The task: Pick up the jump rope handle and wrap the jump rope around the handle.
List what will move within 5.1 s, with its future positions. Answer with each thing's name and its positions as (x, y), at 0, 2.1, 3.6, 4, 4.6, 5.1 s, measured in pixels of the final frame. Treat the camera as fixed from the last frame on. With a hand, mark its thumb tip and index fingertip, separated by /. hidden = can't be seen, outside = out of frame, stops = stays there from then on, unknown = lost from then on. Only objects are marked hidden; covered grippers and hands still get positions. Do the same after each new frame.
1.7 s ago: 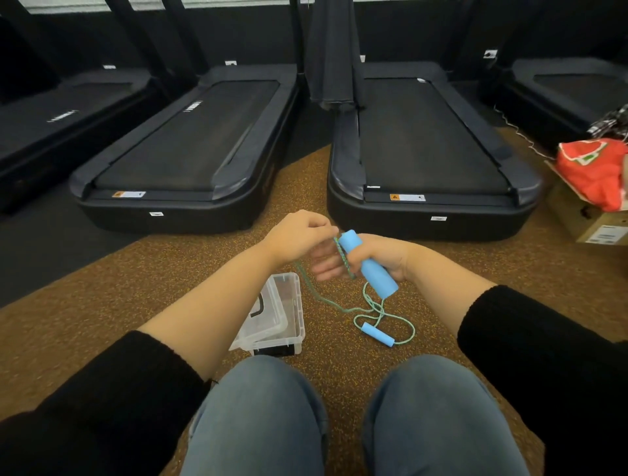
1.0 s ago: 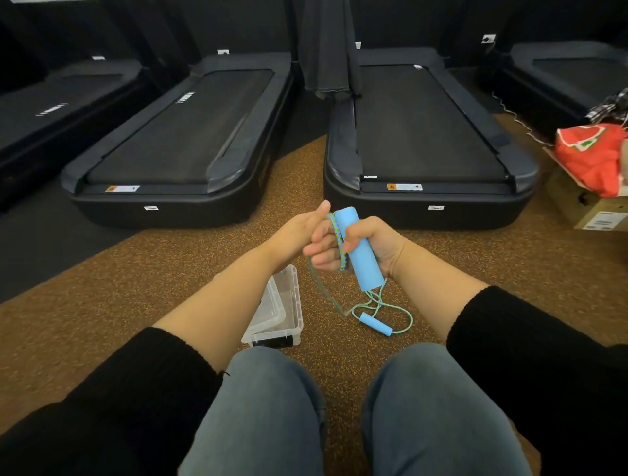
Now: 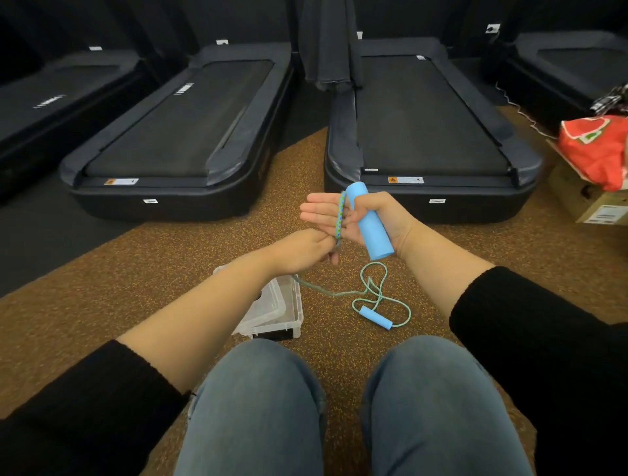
green jump rope with blue handles: (367, 224) (367, 229) (378, 277) (382, 274) (372, 261) (370, 247)
left hand: (335, 238)/(339, 262) (343, 236)/(343, 250) (357, 230)/(351, 248) (353, 230)/(346, 250) (319, 256)/(328, 257) (335, 261)/(338, 269)
right hand: (342, 223)/(306, 201) (348, 227)/(310, 202) (364, 273)/(312, 261) (370, 270)/(319, 257) (353, 248)/(308, 234) (349, 234)/(303, 216)

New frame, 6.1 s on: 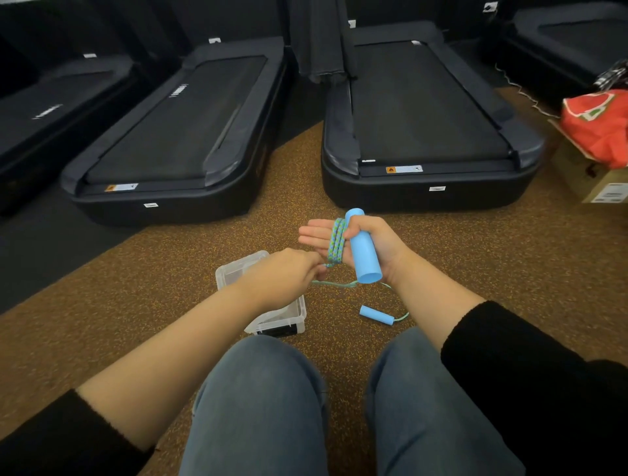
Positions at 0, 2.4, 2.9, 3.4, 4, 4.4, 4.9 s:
green jump rope with blue handles: (359, 245) (389, 240) (387, 242) (381, 279) (392, 275) (392, 262) (388, 251)
left hand: (325, 262)/(322, 274) (348, 256)/(352, 272) (350, 269)/(343, 281) (354, 244)/(349, 250) (340, 227)/(334, 240) (335, 233)/(341, 245) (337, 269)/(354, 259)

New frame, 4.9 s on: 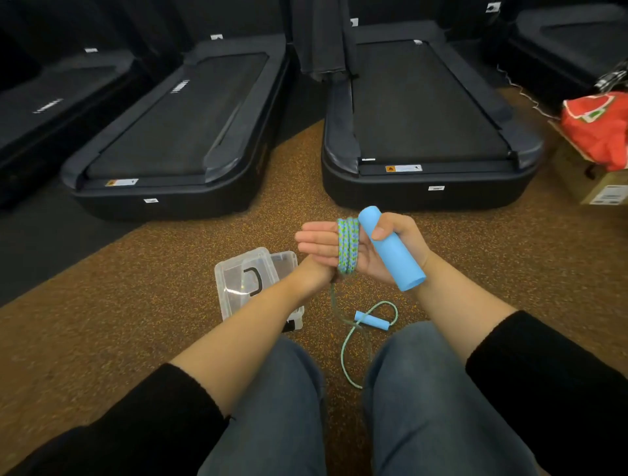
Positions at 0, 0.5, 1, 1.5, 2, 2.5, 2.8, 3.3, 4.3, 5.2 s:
green jump rope with blue handles: (385, 247) (380, 228) (380, 229) (376, 229) (365, 250) (369, 251) (379, 245) (368, 277) (391, 226) (380, 241)
left hand: (335, 265)/(351, 255) (353, 248)/(357, 263) (347, 255)/(344, 269) (336, 260)/(330, 271) (338, 264)/(330, 264) (333, 267)/(335, 260) (326, 271)/(318, 266) (335, 252)/(329, 249) (350, 245)/(354, 265) (345, 242)/(341, 239)
right hand: (364, 240)/(305, 230) (360, 210)/(311, 201) (359, 214)/(315, 206) (355, 212)/(314, 212) (342, 246)/(311, 238) (343, 243)/(313, 238) (354, 228)/(319, 225) (335, 281)/(309, 277) (376, 202)/(322, 197) (360, 230)/(312, 223)

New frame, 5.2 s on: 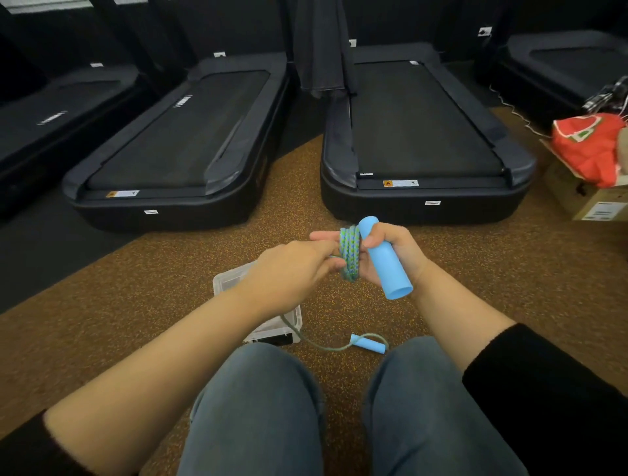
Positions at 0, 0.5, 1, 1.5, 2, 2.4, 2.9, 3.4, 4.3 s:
green jump rope with blue handles: (379, 256) (373, 288) (387, 280) (394, 274) (391, 280) (393, 256) (384, 252) (380, 275) (399, 276)
left hand: (345, 257)/(340, 254) (342, 248)/(330, 252) (346, 231)/(337, 251) (351, 219)/(342, 242) (348, 224)/(342, 248) (334, 262)/(339, 281) (342, 279)/(339, 294) (341, 254)/(335, 270) (342, 241)/(345, 259)
right hand: (359, 246)/(313, 238) (357, 296)/(323, 288) (373, 277)/(322, 264) unknown

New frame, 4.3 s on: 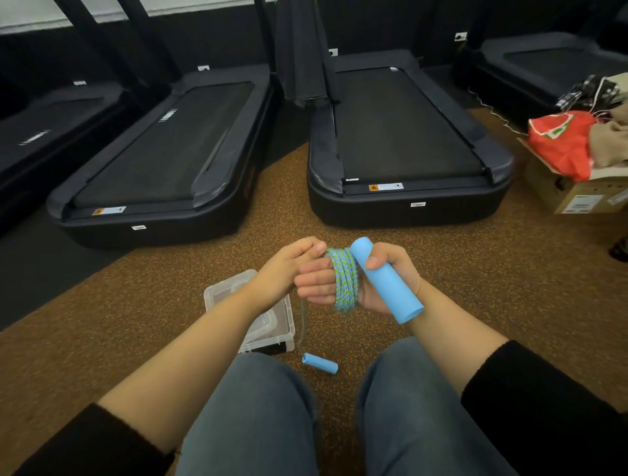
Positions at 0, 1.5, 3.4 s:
green jump rope with blue handles: (379, 279) (364, 267) (385, 232)
left hand: (324, 248)/(327, 265) (340, 284)/(330, 274) (335, 262)/(336, 282)
right hand: (360, 269)/(314, 262) (343, 255)/(311, 255) (351, 219)/(299, 210)

